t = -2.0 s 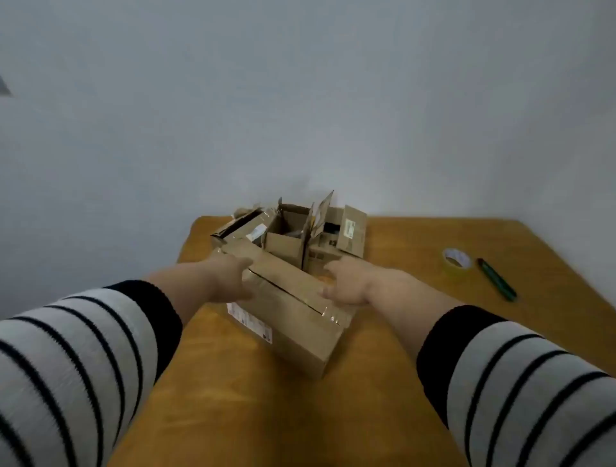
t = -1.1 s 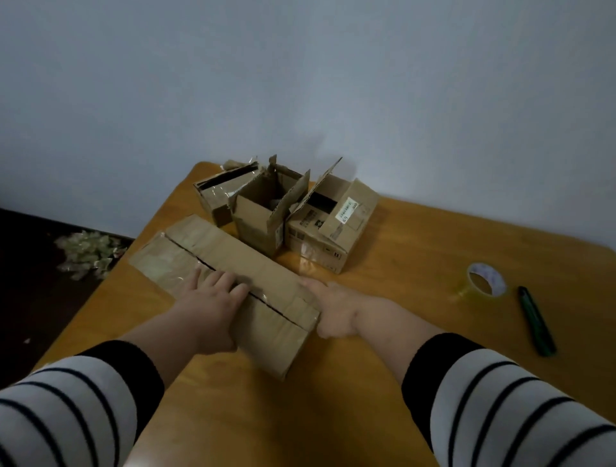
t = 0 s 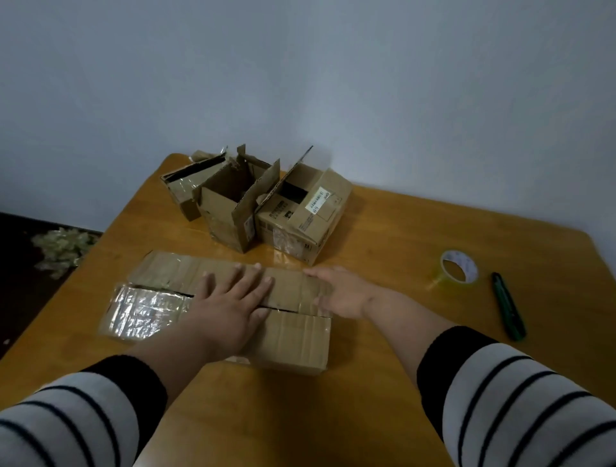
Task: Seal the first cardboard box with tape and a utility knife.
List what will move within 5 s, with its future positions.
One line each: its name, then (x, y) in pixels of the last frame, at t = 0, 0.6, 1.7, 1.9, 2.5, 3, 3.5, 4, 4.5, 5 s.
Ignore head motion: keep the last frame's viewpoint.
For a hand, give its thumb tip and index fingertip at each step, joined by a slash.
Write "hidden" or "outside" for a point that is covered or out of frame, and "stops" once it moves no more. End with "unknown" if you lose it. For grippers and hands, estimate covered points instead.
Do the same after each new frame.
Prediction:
long cardboard box with shipping label: (221, 310) (218, 306) (223, 306) (223, 305) (240, 297) stops
roll of yellowish clear tape: (456, 271) (456, 271) (456, 271) (456, 271) (456, 271) (450, 277) (415, 243) (318, 226) (179, 253) (248, 256)
left hand: (268, 306)/(271, 270) (308, 310)/(307, 261) (310, 303)/(313, 258) (312, 290)/(310, 256) (396, 265)/(395, 243) (408, 269)/(401, 256) (397, 232)/(395, 225) (302, 204)/(302, 213) (150, 209)/(142, 225) (180, 196)/(177, 216)
right hand: (312, 298)/(303, 267) (314, 295)/(310, 265) (315, 290)/(319, 265) (319, 278)/(325, 260) (426, 289)/(431, 276) (433, 287)/(431, 283) (403, 256)/(406, 260) (305, 240)/(314, 246) (171, 264)/(186, 263) (235, 248)/(258, 252)

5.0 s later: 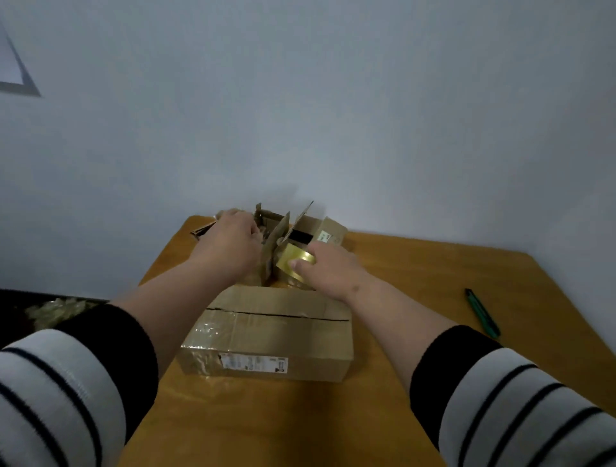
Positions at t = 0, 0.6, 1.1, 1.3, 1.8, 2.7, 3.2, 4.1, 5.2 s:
roll of yellowish clear tape: (296, 264) (403, 308) (469, 306) (466, 301) (445, 306) (459, 290) (406, 290) (254, 278) (262, 334)
green utility knife: (482, 314) (482, 314) (482, 314) (482, 314) (482, 314) (466, 295) (444, 266) (310, 252) (299, 322)
left hand: (253, 227)/(255, 238) (355, 240)/(350, 250) (423, 251)/(428, 261) (425, 252)/(429, 260) (394, 274)/(399, 279) (410, 261)/(410, 267) (406, 225)/(400, 230) (247, 172)/(243, 178) (250, 208)/(250, 211)
right hand: (289, 258)/(301, 263) (401, 279)/(403, 297) (453, 296)/(461, 303) (450, 293)/(459, 300) (424, 314)/(427, 311) (465, 293)/(467, 288) (433, 269)/(427, 261) (303, 246)/(296, 248) (287, 315)/(288, 310)

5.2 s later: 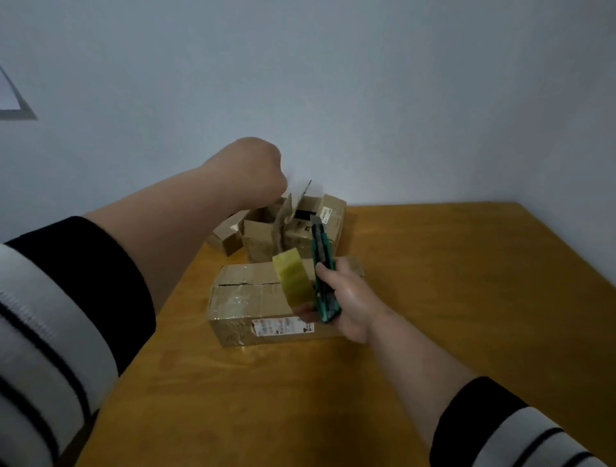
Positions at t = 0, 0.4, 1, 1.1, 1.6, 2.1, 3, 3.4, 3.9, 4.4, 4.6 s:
roll of yellowish clear tape: (295, 281) (347, 353) (382, 349) (396, 345) (406, 324) (385, 326) (358, 312) (359, 313) (360, 311) (363, 315) (362, 306)
green utility knife: (323, 269) (371, 336) (393, 328) (407, 322) (415, 298) (399, 292) (377, 290) (375, 292) (376, 291) (379, 293) (380, 285)
left hand: (269, 174)/(268, 179) (279, 267)/(279, 268) (301, 290)/(304, 294) (316, 288)/(316, 291) (332, 273)/(330, 273) (333, 266)/(332, 265) (340, 263)/(335, 264) (340, 266)/(338, 259) (336, 265)/(340, 256) (331, 276)/(342, 258) (322, 285)/(343, 256)
right hand: (312, 265)/(311, 263) (353, 338)/(357, 333) (383, 333)/(384, 332) (393, 328)/(396, 327) (409, 313)/(408, 310) (383, 296)/(381, 295) (359, 291)/(364, 292) (358, 295)/(362, 294) (360, 293)/(364, 293) (363, 296)/(367, 296) (365, 285)/(365, 290)

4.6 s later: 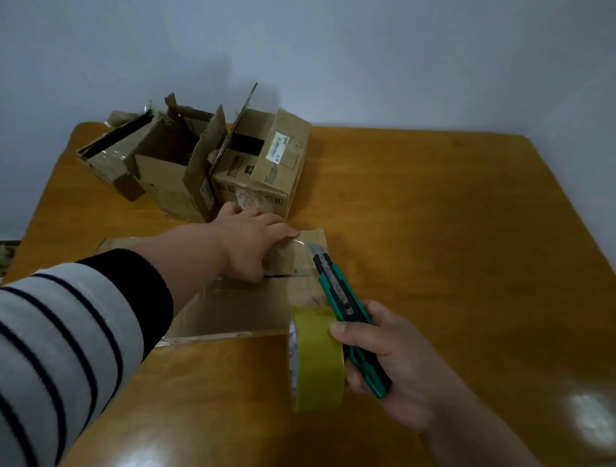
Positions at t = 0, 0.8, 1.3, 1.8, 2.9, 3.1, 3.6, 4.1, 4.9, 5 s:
long cardboard box with shipping label: (212, 287) (214, 295) (212, 296) (218, 313) stops
roll of yellowish clear tape: (317, 358) (326, 364) (326, 366) (327, 379) (301, 406) (301, 407) (304, 408) stops
green utility knife: (350, 321) (357, 326) (358, 327) (358, 342) (372, 312) (356, 316) (339, 306) (344, 304) (326, 270) (320, 272)
left hand: (264, 272)/(300, 225) (285, 271)/(310, 226) (281, 275)/(296, 232) (277, 289)/(269, 302) (308, 341)/(302, 343) (307, 343)/(301, 343) (311, 344)/(305, 344) (321, 343)/(308, 343) stops
right hand: (325, 332)/(325, 312) (331, 334)/(335, 318) (330, 338)/(334, 321) (330, 355)/(334, 334) (381, 320)/(374, 317) (360, 317)/(360, 315) (342, 304)/(346, 296) (347, 301)/(348, 292) (318, 305)/(330, 276) (319, 302)/(327, 272)

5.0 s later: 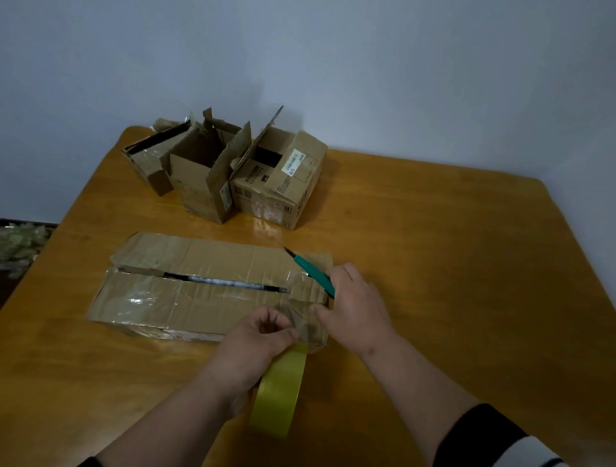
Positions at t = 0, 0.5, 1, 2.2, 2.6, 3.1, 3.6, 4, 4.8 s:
roll of yellowish clear tape: (279, 389) (277, 388) (276, 386) (282, 389) (289, 391) (287, 392) (288, 398) (280, 408) (273, 455)
green utility knife: (314, 274) (323, 265) (337, 254) (337, 309) (319, 312) (346, 318) (368, 302) (336, 295) (336, 330)
left hand: (301, 334)/(294, 332) (300, 334)/(293, 331) (300, 329)/(294, 325) (302, 328)/(299, 332) (309, 333)/(307, 335) (305, 329)/(303, 334) (305, 338)/(304, 340) (296, 347)/(298, 339) (285, 378)/(295, 364)
right hand: (308, 301)/(320, 275) (314, 298)/(326, 281) (318, 289)/(336, 276) (339, 312)/(333, 301) (325, 312)/(323, 306) (353, 319)/(343, 304) (347, 308)/(352, 304) (319, 337)/(325, 311) (296, 369)/(311, 325)

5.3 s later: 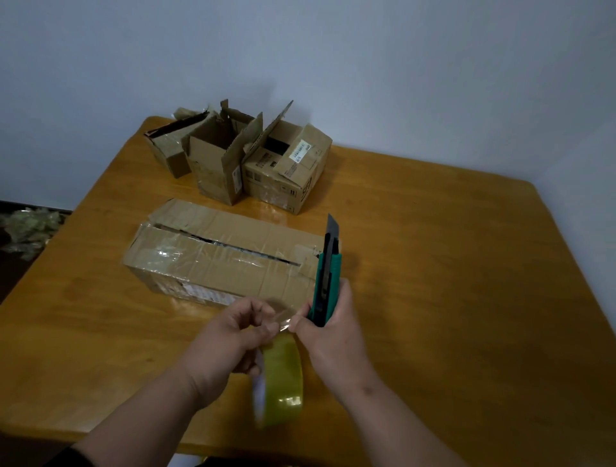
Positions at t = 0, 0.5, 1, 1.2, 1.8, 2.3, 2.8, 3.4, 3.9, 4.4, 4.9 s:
long cardboard box with shipping label: (229, 257) (229, 257) (229, 257) (229, 257) (229, 257) (229, 257) (229, 257) (229, 257) (229, 257) (229, 257) (230, 245)
roll of yellowish clear tape: (277, 381) (273, 378) (270, 389) (273, 399) (269, 381) (264, 427) (257, 398) (267, 389) (266, 381) (261, 352) (261, 352)
green utility knife: (327, 275) (312, 290) (303, 302) (300, 305) (305, 306) (305, 308) (290, 318) (291, 309) (351, 297) (340, 310) (340, 310)
left hand: (277, 327)/(278, 323) (278, 327)/(280, 347) (273, 343)/(274, 360) (273, 348)/(271, 359) (258, 332)/(257, 346) (259, 337)/(259, 346) (257, 329)/(258, 335) (271, 335)/(257, 332) (255, 321)/(254, 327) (299, 242)/(294, 213) (308, 225)/(315, 224)
right hand: (293, 308)/(310, 283) (285, 328)/(299, 308) (278, 344)/(292, 321) (276, 346)/(291, 326) (281, 347)/(292, 326) (279, 349)/(293, 329) (279, 339)/(288, 330) (282, 330)/(292, 324) (344, 316)/(354, 311) (346, 280)/(349, 272) (324, 248)/(327, 241)

